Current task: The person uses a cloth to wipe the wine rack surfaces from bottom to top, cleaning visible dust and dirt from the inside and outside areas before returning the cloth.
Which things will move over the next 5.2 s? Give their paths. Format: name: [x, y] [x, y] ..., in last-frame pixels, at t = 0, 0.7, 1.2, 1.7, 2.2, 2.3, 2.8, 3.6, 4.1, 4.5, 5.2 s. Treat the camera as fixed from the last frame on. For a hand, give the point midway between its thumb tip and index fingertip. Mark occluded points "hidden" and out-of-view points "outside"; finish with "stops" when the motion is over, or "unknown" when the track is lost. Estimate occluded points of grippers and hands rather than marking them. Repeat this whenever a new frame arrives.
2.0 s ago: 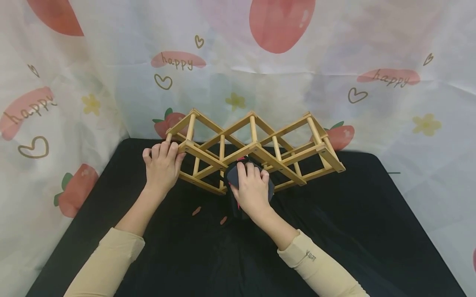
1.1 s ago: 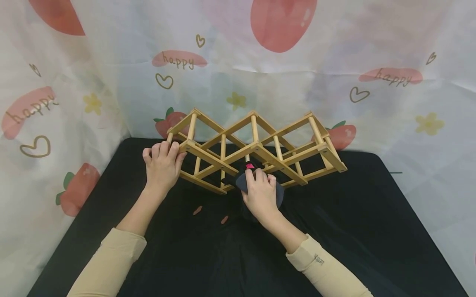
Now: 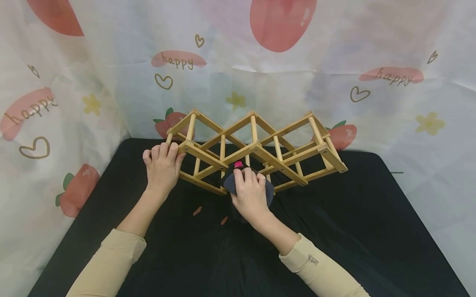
dark gray and pink cloth: [248, 190] [253, 193] [247, 190] [256, 195] [247, 190] [252, 192] [276, 200] [313, 216] stops
left hand: [190, 151] [190, 151] [190, 151] [190, 151] [190, 152] [190, 152] [190, 152] [200, 162] [207, 170] [204, 165] [207, 138]
right hand: [242, 180] [247, 182] [240, 180] [248, 184] [242, 180] [247, 181] [281, 189] [325, 200] stops

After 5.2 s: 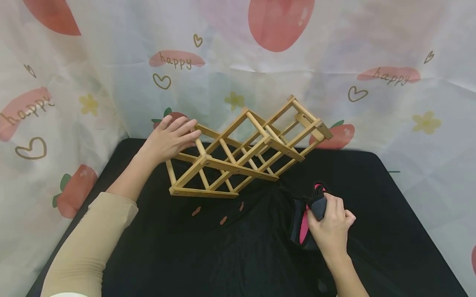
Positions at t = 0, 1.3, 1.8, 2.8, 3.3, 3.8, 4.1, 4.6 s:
wooden lattice wine rack: [247, 152] [237, 153] [230, 157] [225, 161] [222, 164] [222, 165] [226, 162] [238, 163]
left hand: [206, 137] [201, 144] [197, 150] [197, 159] [199, 169] [208, 172] [223, 174] [245, 179]
right hand: [324, 201] [327, 202] [328, 203] [328, 204] [329, 204] [331, 205] stops

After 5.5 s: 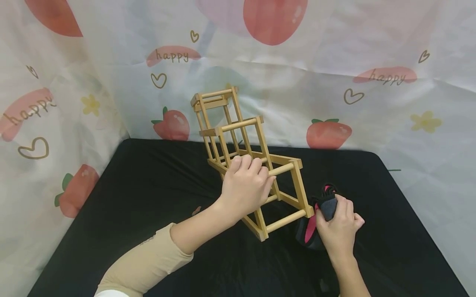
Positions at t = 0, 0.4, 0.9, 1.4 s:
left hand: [275, 175] [250, 148] [234, 142] [235, 144]

